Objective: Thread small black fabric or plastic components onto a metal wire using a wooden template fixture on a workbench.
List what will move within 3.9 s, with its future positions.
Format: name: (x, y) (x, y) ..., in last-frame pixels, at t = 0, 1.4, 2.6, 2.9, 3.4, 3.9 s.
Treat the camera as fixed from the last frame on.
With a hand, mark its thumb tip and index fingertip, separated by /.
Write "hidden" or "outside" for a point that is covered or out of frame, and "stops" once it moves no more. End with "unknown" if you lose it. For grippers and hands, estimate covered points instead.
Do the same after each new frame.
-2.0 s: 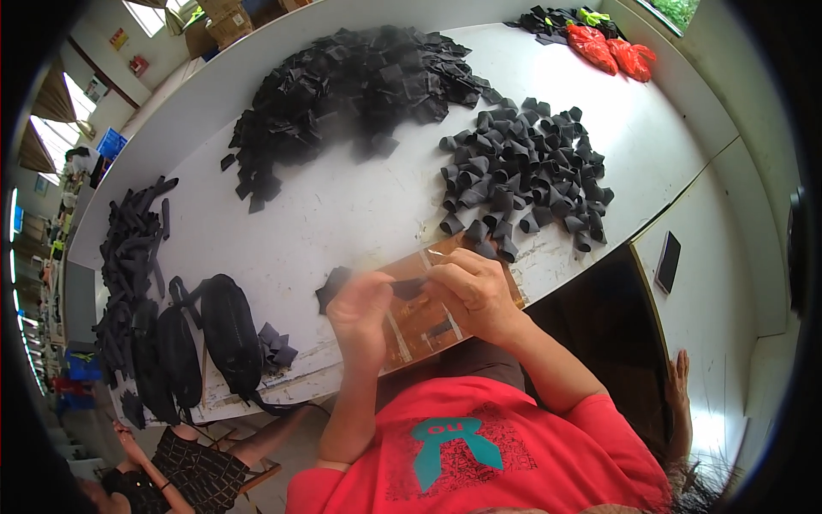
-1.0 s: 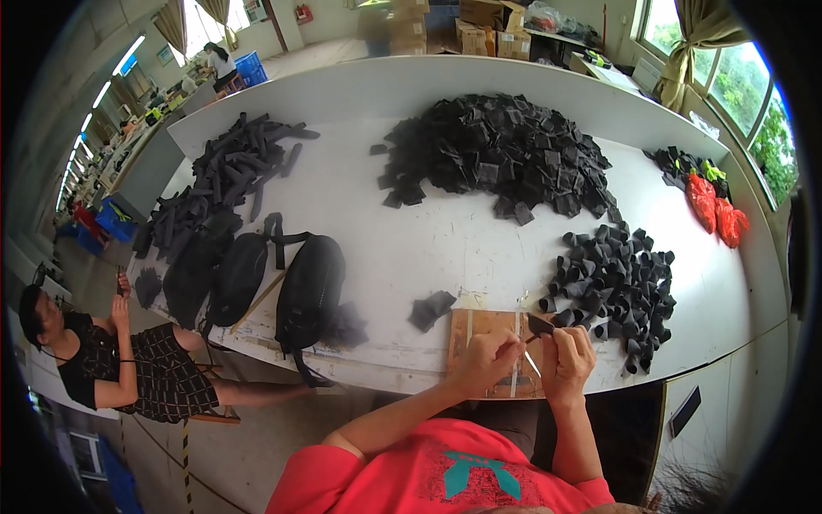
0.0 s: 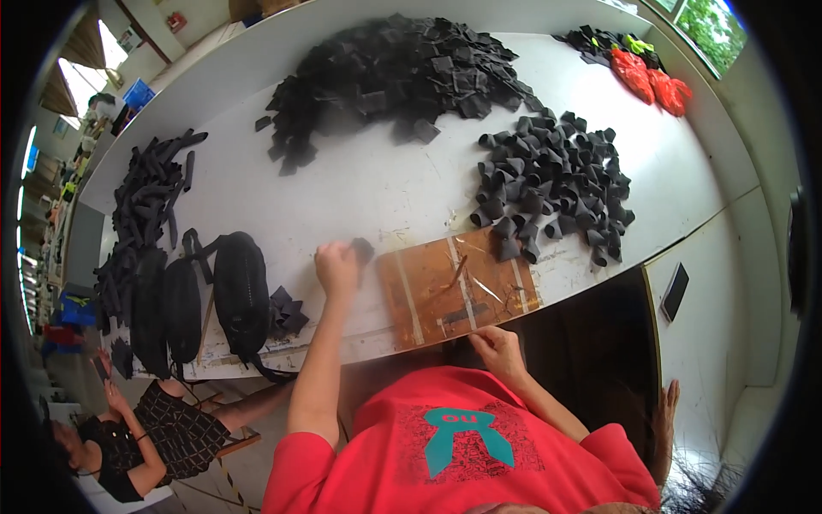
small black fabric piece: (360, 251) (462, 306) (443, 296) (441, 299) (438, 306) (451, 288)
left hand: (351, 250)/(345, 250) (450, 314)/(452, 311) (430, 305)/(431, 302) (418, 303)/(413, 291) (431, 311)/(426, 295) (432, 278)/(444, 255)
right hand: (473, 337)/(474, 337) (466, 299)/(458, 302) (442, 314)/(446, 310) (433, 318)/(440, 314) (448, 309)/(443, 306) (463, 254)/(459, 275)

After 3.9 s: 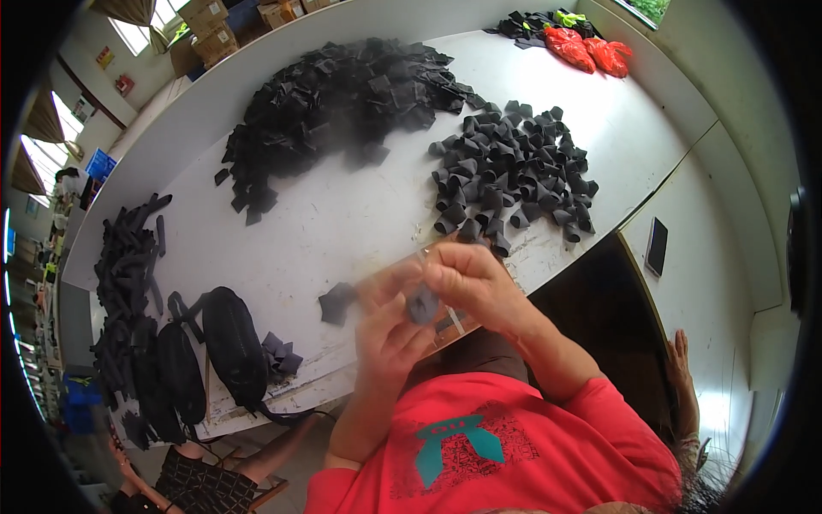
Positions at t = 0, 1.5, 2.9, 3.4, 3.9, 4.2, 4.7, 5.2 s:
small black fabric piece: (421, 303) (412, 277) hidden hidden hidden hidden hidden hidden
small black fabric piece: hidden hidden (360, 319) (423, 320) (421, 315) (420, 330) (415, 326) (423, 292)
left hand: (401, 297)/(408, 273) (385, 278)/(384, 267) (347, 313)/(348, 313) (417, 343)/(410, 331) (420, 334)/(418, 334) (419, 336)/(415, 336) (402, 329)/(395, 317) (401, 295)/(405, 278)
right hand: (425, 269)/(428, 289) (428, 285)/(429, 270) (421, 334)/(419, 325) (425, 313)/(416, 312) (431, 329)/(434, 315) (426, 332)/(429, 325) (420, 323)/(423, 320) (433, 264)/(435, 287)

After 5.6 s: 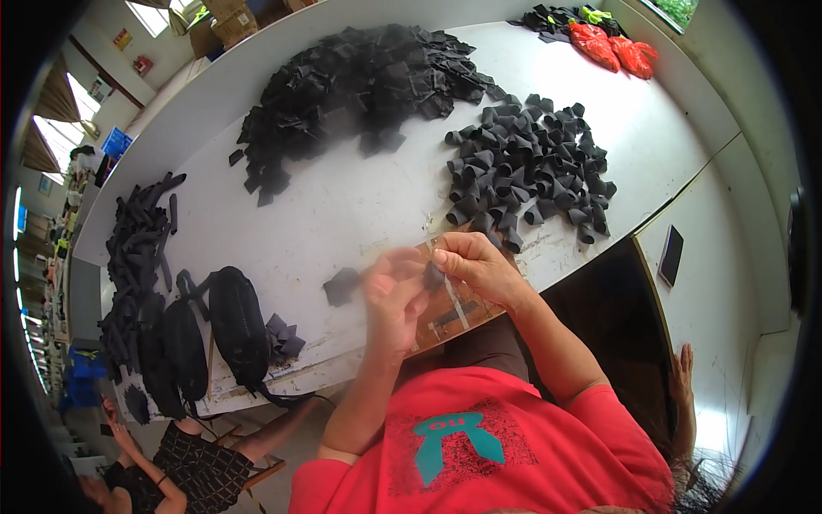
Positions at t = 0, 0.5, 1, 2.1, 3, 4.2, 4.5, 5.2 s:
small black fabric piece: (433, 272) (433, 257) (415, 271) hidden hidden hidden hidden hidden
left hand: (418, 274)/(415, 255) (426, 265)/(427, 248) (386, 273)/(389, 265) (344, 303)/(341, 301) (327, 305)/(321, 301) (318, 314)/(315, 310) stops
right hand: (435, 253)/(438, 276) (439, 246)/(437, 252) (440, 274)/(435, 259) (516, 218)/(526, 201) (502, 253)/(504, 241) (490, 259)/(492, 252) stops

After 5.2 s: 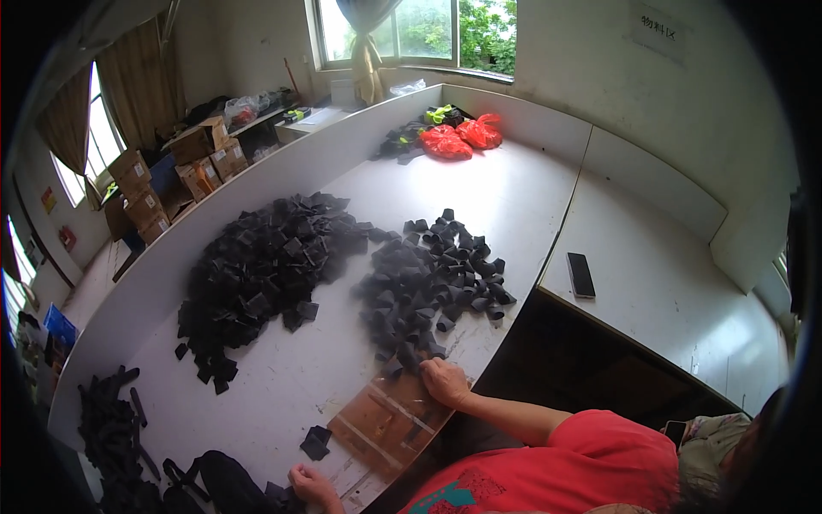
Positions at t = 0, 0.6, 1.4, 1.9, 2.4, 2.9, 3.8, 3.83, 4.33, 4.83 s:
small black fabric piece: hidden hidden hidden hidden (321, 433) (346, 449) (394, 431) (395, 434) (371, 404) (375, 406)
left hand: (303, 470)/(302, 469) (302, 470)/(301, 469) (303, 478)/(298, 476) (317, 455)/(313, 452) (316, 438)/(311, 442) (337, 453)/(336, 449) (389, 438)/(381, 432) (387, 437)/(380, 432) (356, 412)/(352, 403) (363, 407)/(360, 399)
right hand: (424, 373)/(425, 369) (424, 373)/(424, 369) (423, 378)/(422, 373) (431, 367)/(428, 361) (433, 368)/(429, 361) (412, 416)/(410, 415) (400, 426)/(399, 427) (401, 426)/(401, 428) (367, 387)/(381, 400) (369, 389)/(390, 399)

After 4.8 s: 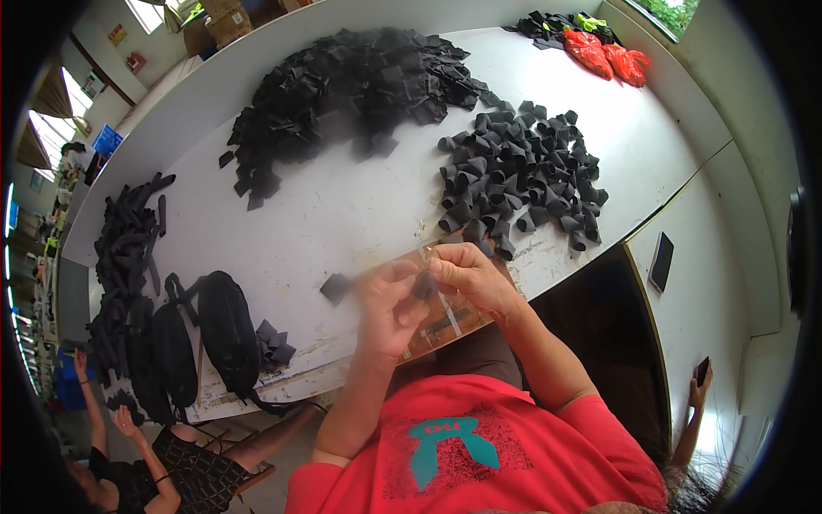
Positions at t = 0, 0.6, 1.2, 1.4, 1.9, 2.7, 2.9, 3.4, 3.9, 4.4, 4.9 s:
small black fabric piece: (423, 284) (410, 275) (422, 281) (413, 282) (417, 275) (422, 275) (423, 276) (532, 190) hidden hidden hidden
small black fabric piece: (335, 288) (335, 288) (335, 288) (335, 288) (335, 288) (335, 288) (335, 288) (344, 285) (432, 344) (454, 339) (446, 329)
left hand: (408, 278)/(409, 267) (387, 271)/(391, 265) (394, 282)/(393, 278) (393, 283)/(391, 281) (421, 280)/(420, 265) (416, 279)/(417, 268) (415, 282)/(414, 275) (344, 299)/(338, 286) (413, 341)/(416, 334) (434, 330)/(436, 327) (431, 328)/(426, 326)
right hand: (428, 262)/(443, 283) (421, 293)/(429, 265) (429, 286)/(433, 274) (425, 287)/(431, 278) (432, 287)/(437, 274) (425, 285)/(430, 273) (428, 285)/(431, 273) (514, 199)/(514, 203) (425, 321)/(414, 316) (452, 316)/(445, 308) (431, 331)/(437, 320)

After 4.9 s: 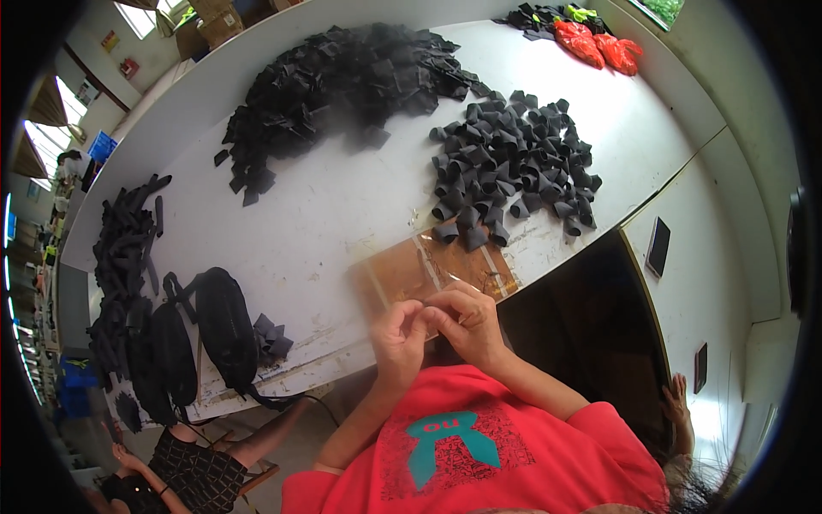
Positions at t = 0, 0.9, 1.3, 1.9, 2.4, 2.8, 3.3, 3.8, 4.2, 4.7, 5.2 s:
small black fabric piece: (440, 312) (419, 289) (417, 263) (400, 255) (401, 258) (457, 188) hidden hidden hidden hidden hidden
pile of opened black fabric loops: (512, 163) (512, 163) (512, 163) (512, 163) (512, 163) (512, 163) (516, 155) (523, 146) (536, 154) (552, 152) (552, 152)
left hand: (426, 313)/(421, 311) (401, 290)/(399, 268) (403, 258)/(400, 244) (373, 257)/(373, 253) (401, 263)/(404, 261) (374, 271)/(377, 272) (331, 269)/(330, 265) (329, 275)/(328, 272) (331, 282)/(331, 281) (367, 148)/(376, 155) (383, 97)/(394, 126)
right hand: (426, 316)/(432, 305) (428, 268)/(430, 284) (420, 244)/(426, 264) (423, 265)/(432, 252) (424, 269)/(428, 257) (471, 200)/(476, 203) (448, 201)/(450, 197) (492, 166)/(488, 154) (468, 144)/(463, 130) (468, 81)/(479, 87) (429, 68)/(446, 85)

